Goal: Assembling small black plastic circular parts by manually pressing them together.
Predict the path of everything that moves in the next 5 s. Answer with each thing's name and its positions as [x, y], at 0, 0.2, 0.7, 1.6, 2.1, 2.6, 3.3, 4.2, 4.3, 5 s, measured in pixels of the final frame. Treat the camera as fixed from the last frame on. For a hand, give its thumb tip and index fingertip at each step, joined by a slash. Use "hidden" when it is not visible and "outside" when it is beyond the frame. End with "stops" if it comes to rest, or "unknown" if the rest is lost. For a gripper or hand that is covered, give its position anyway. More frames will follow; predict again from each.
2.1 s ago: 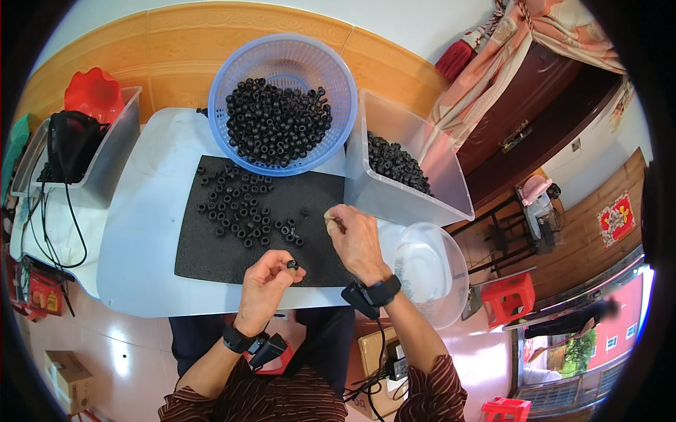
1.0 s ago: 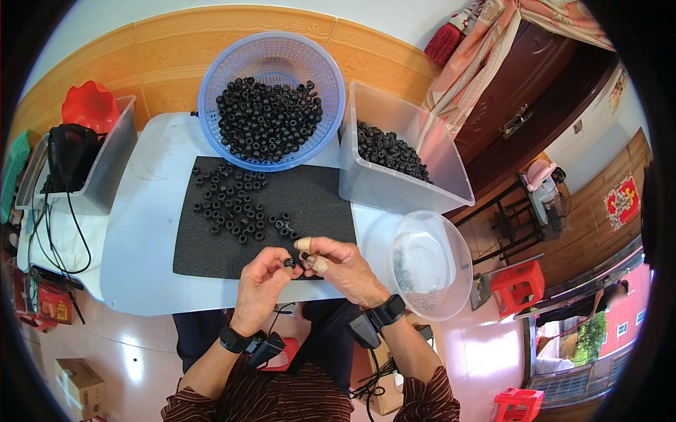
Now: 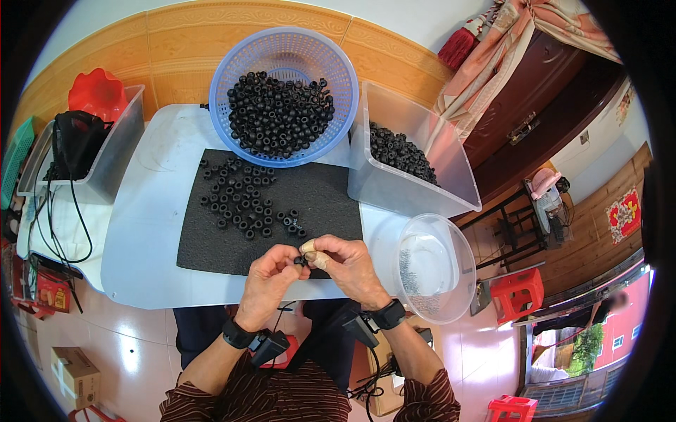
left hand: [297, 269]/[301, 259] [299, 269]/[302, 259] [300, 265]/[304, 258] [294, 261]/[299, 256] [311, 268]/[298, 240] [317, 259]/[308, 245] [300, 260]/[311, 258] [296, 265]/[307, 262] stops
right hand: [310, 256]/[303, 249] [309, 257]/[302, 250] [311, 261]/[304, 246] [297, 265]/[303, 246] [296, 272]/[295, 249] [302, 264]/[293, 247] [306, 270]/[309, 246] [307, 260]/[300, 249] stops

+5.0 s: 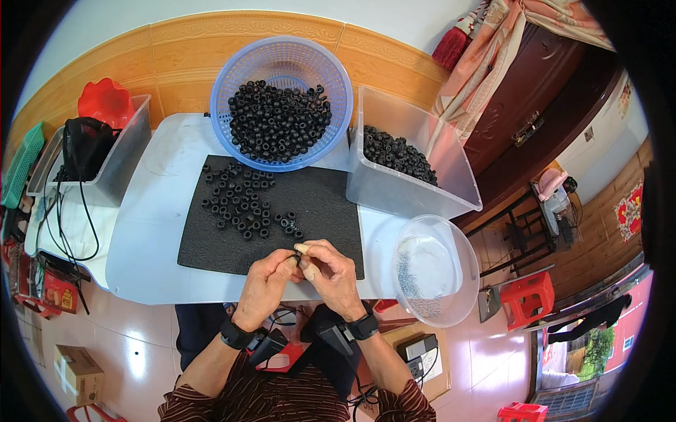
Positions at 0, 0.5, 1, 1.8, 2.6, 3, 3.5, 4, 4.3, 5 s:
black plastic round socket: [297, 257] [296, 256] [303, 252] [302, 254] [309, 252] [306, 250] [374, 179] hidden hidden hidden
black plastic round socket: hidden hidden hidden hidden hidden hidden hidden [295, 215] [318, 220] [284, 252]
left hand: [292, 262]/[302, 259] [289, 257]/[303, 261] [296, 263]/[296, 254] [315, 257]/[311, 243] [318, 258]/[313, 240] [293, 257]/[299, 253] [282, 259]/[291, 256] [277, 262]/[283, 256] [279, 263]/[284, 257] [279, 259]/[283, 248]
right hand: [302, 265]/[298, 248] [293, 269]/[297, 244] [300, 265]/[305, 242] [302, 262]/[303, 244] [308, 257]/[305, 243] [305, 260]/[310, 240] [366, 190]/[376, 173] [306, 215]/[296, 207] [322, 228]/[312, 215] [293, 261]/[287, 248]

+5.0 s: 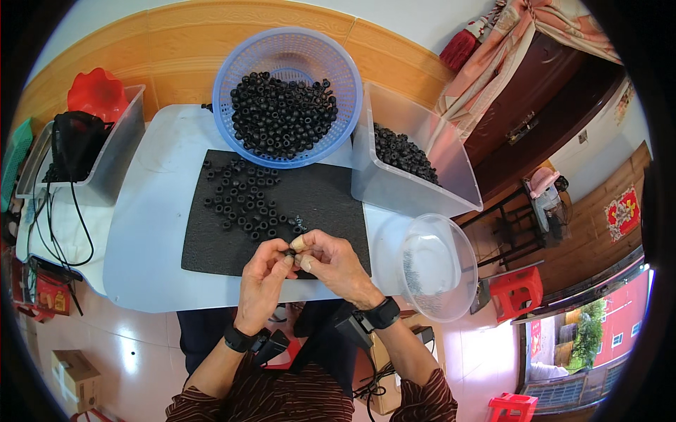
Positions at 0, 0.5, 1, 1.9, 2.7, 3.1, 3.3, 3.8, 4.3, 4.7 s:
black plastic round socket: [290, 252] [287, 260] [288, 258] hidden [290, 260] [294, 264] [295, 265] [297, 264] [293, 263] [291, 260]
right hand: [300, 261]/[294, 247] [301, 223]/[303, 214] [315, 217]/[311, 206] [317, 216]/[314, 204] [334, 193]/[330, 188] [301, 189]/[298, 181] [317, 182]/[316, 176] [348, 200]/[344, 188] [336, 200]/[335, 192] [328, 213]/[328, 207]

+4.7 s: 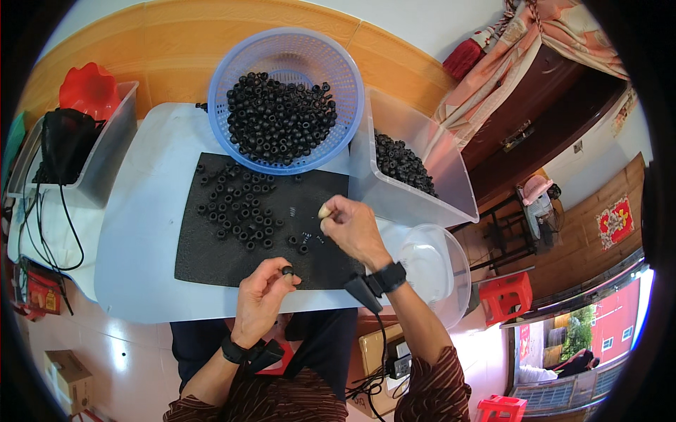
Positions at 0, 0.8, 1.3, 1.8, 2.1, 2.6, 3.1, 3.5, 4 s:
black plastic round socket: [287, 270] [289, 273] [280, 267] [279, 265] [264, 262] [287, 271] [285, 271] [280, 274] [280, 276]
left hand: [289, 278]/[291, 268] [291, 281]/[292, 269] [278, 273]/[284, 268] [278, 270]/[285, 264] [267, 267]/[278, 258] [284, 280]/[293, 269] [285, 281]/[291, 269] [278, 281]/[285, 269] [278, 282]/[285, 271]
right hand: [325, 222]/[325, 215] [279, 215]/[285, 206] [301, 226]/[297, 218] [291, 266]/[286, 258] [274, 258]/[274, 260] [218, 181]/[212, 166] [248, 204]/[242, 192] [296, 203]/[297, 201] [253, 201]/[249, 191]

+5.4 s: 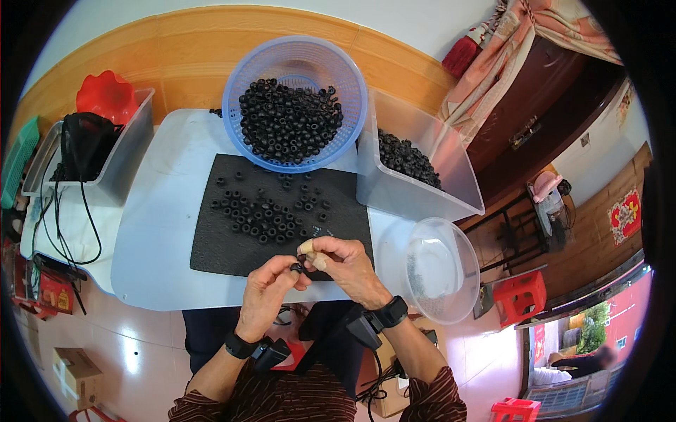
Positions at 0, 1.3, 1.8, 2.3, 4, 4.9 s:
right hand: [311, 258]/[300, 251] [313, 257]/[306, 251] [311, 259]/[303, 250] [313, 263]/[307, 258] [309, 275]/[304, 247] [314, 260]/[308, 248]

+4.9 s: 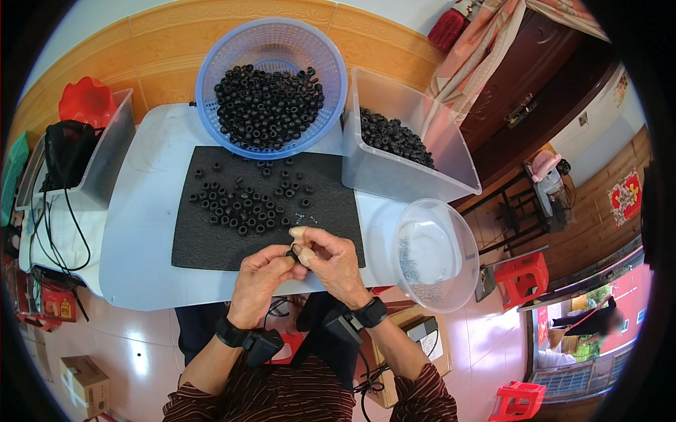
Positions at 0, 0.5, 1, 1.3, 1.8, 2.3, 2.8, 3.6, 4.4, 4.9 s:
black plastic round socket: [293, 254] [294, 253] [295, 254] [293, 252] [309, 244] [317, 242] [310, 246] [400, 133] hidden hidden
black plastic round socket: hidden hidden hidden hidden hidden hidden hidden hidden [253, 185] [261, 201]
left hand: [287, 259]/[298, 252] [285, 257]/[297, 251] [283, 255]/[295, 254] [282, 255]/[295, 255] [297, 257]/[297, 241] [325, 253]/[318, 228] [307, 251]/[312, 245] [279, 246]/[288, 262] [276, 250]/[285, 262] [265, 243]/[278, 241]
right hand: [299, 249]/[292, 238] [300, 267]/[294, 238] [292, 265]/[292, 240] [292, 263]/[291, 237] [300, 255]/[303, 231] [311, 249]/[312, 231] [303, 255]/[309, 231] [385, 144]/[396, 126] [260, 187]/[255, 179] [266, 211]/[261, 195]

